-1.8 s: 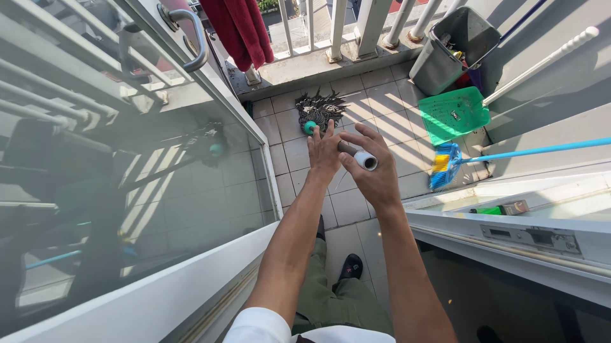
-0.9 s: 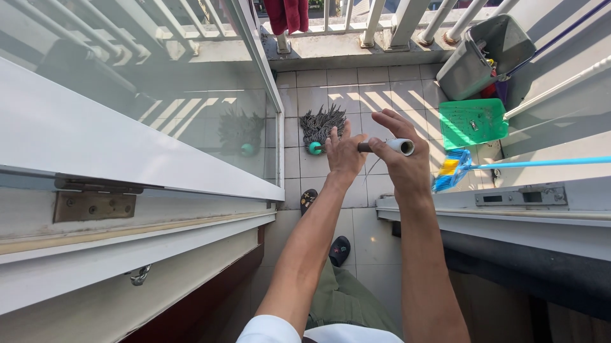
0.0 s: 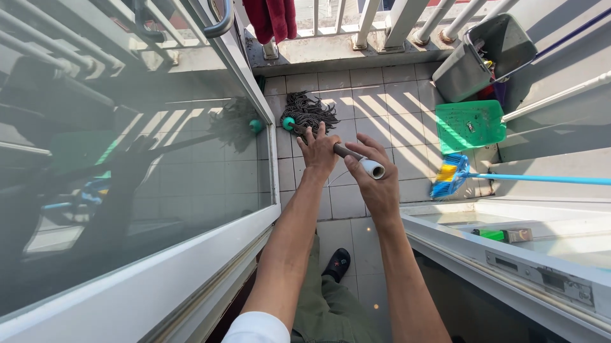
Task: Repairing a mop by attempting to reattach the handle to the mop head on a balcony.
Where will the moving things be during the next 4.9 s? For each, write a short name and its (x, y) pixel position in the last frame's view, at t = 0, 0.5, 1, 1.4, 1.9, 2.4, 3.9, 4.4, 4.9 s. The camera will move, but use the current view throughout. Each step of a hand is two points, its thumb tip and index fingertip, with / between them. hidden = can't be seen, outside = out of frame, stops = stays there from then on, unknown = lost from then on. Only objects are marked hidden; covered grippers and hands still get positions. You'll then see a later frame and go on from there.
grey string mop with green hub and long handle: (289, 124) (288, 86) (281, 89) (283, 115) (286, 167) (293, 198) (292, 88) (295, 94) (306, 159)
left hand: (339, 148)/(340, 142) (337, 114)/(341, 106) (328, 117)/(330, 111) (321, 141)/(320, 124) (324, 179)/(324, 163) (333, 196)/(333, 186) (315, 123)/(312, 116) (321, 136)/(319, 128) (344, 180)/(347, 171)
right hand: (347, 160)/(347, 145) (345, 99)/(345, 90) (323, 108)/(324, 98) (312, 156)/(313, 143) (318, 229)/(318, 207) (328, 251)/(330, 220) (299, 141)/(296, 122) (313, 161)/(315, 143) (357, 238)/(362, 206)

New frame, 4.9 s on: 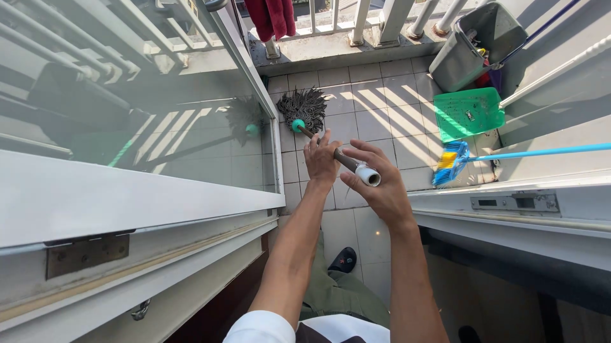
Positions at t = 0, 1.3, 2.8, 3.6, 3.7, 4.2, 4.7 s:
grey string mop with green hub and long handle: (299, 126) (276, 164) (406, 112) (405, 138) (397, 142) (312, 159) (255, 183)
left hand: (338, 152)/(341, 143) (318, 160)/(318, 153) (443, 141)/(441, 130) (444, 162)/(451, 138) (438, 165)/(446, 141) (379, 170)/(386, 150) (330, 178)/(338, 163)
right hand: (340, 178)/(344, 152) (286, 159)/(293, 138) (453, 89)/(466, 68) (469, 108)/(486, 97) (461, 115)/(482, 102) (386, 140)/(403, 126) (321, 159)/(334, 139)

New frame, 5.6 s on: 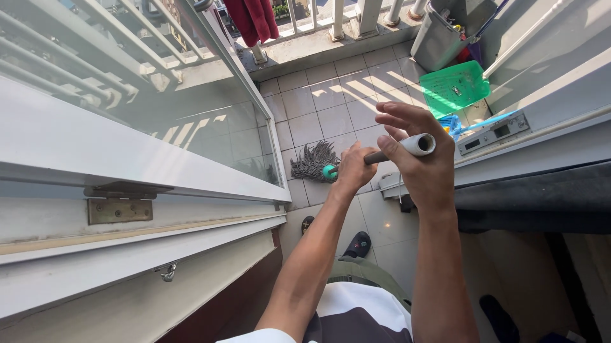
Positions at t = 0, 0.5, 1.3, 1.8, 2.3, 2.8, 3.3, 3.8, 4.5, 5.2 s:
grey string mop with green hub and long handle: (330, 171) (385, 182) (360, 203) (303, 226) (279, 243) (275, 238) (273, 205) (275, 216) (288, 216) (265, 131)
left hand: (373, 160)/(383, 154) (426, 173)/(420, 168) (400, 196)/(409, 178) (362, 212)/(367, 200) (336, 222)/(340, 211) (325, 223)/(330, 211) (308, 213)/(308, 203) (326, 214)/(312, 191) (326, 235)/(327, 223) (305, 156)/(303, 140)
right hand: (379, 140)/(388, 109) (433, 169)/(443, 140) (411, 190)/(426, 175) (366, 222)/(379, 205) (316, 246)/(325, 231) (299, 250)/(302, 239) (276, 262)/(274, 253) (293, 268)/(287, 242) (311, 292)/(296, 282) (288, 185)/(277, 164)

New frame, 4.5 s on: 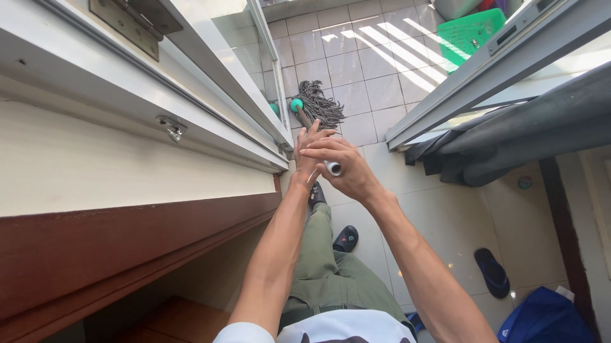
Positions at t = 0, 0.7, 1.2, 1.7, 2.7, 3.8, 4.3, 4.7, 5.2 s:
grey string mop with green hub and long handle: (298, 106) (281, 21) outside outside (327, 58) (364, 88) (362, 44) outside outside
left hand: (332, 145)/(334, 134) (318, 66)/(318, 48) (316, 36)/(310, 18) (321, 36)/(316, 20) (365, 92)/(363, 72) (400, 107)/(389, 87) (383, 89)/(381, 70) (367, 38)/(367, 29) outside
right hand: (316, 169)/(302, 152) (300, 71)/(292, 43) (292, 30)/(283, 9) (299, 29)/(295, 15) (349, 76)/(342, 65) (395, 95)/(390, 73) (392, 59)/(392, 38) (368, 5)/outside outside

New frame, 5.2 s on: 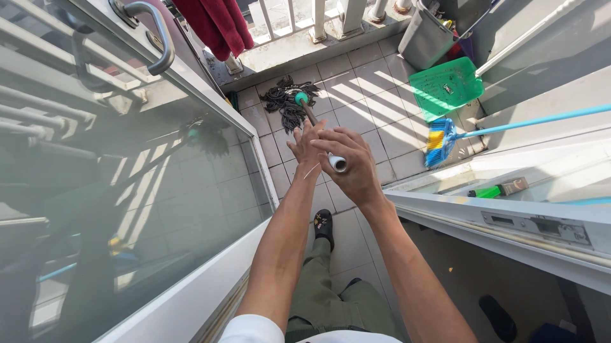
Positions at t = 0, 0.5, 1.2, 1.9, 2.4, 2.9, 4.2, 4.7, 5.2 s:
grey string mop with green hub and long handle: (302, 98) (298, 69) (295, 97) (319, 194) (357, 256) (377, 238) (400, 53) (408, 31) (422, 43)
left hand: (331, 134)/(326, 122) (328, 118)/(320, 105) (329, 142)/(323, 120) (359, 208)/(352, 174) (397, 260)/(390, 232) (394, 241)/(382, 203) (400, 111)/(395, 97) (406, 94)/(400, 81) (445, 97)/(433, 88)
right hand: (320, 159)/(313, 142) (314, 143)/(310, 125) (310, 176)/(306, 155) (338, 284)/(332, 261) (379, 341)/(381, 317) (389, 316)/(397, 298) (396, 114)/(402, 97) (402, 98)/(405, 81) (451, 97)/(455, 83)

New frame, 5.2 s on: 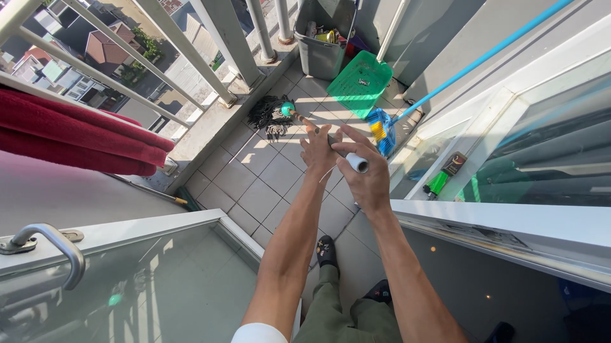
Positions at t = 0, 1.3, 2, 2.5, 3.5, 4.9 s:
grey string mop with green hub and long handle: (288, 110) (323, 155) (225, 237) (218, 303) outside (278, 227)
left hand: (344, 133)/(330, 125) (368, 167)/(382, 141) (306, 202)/(303, 168) (295, 227)/(281, 198) (260, 266)/(246, 244) (329, 168)/(300, 150)
right hand: (338, 162)/(334, 149) (390, 186)/(394, 164) (317, 230)/(314, 195) (306, 253)/(304, 211) (232, 316)/(203, 280) (324, 206)/(301, 161)

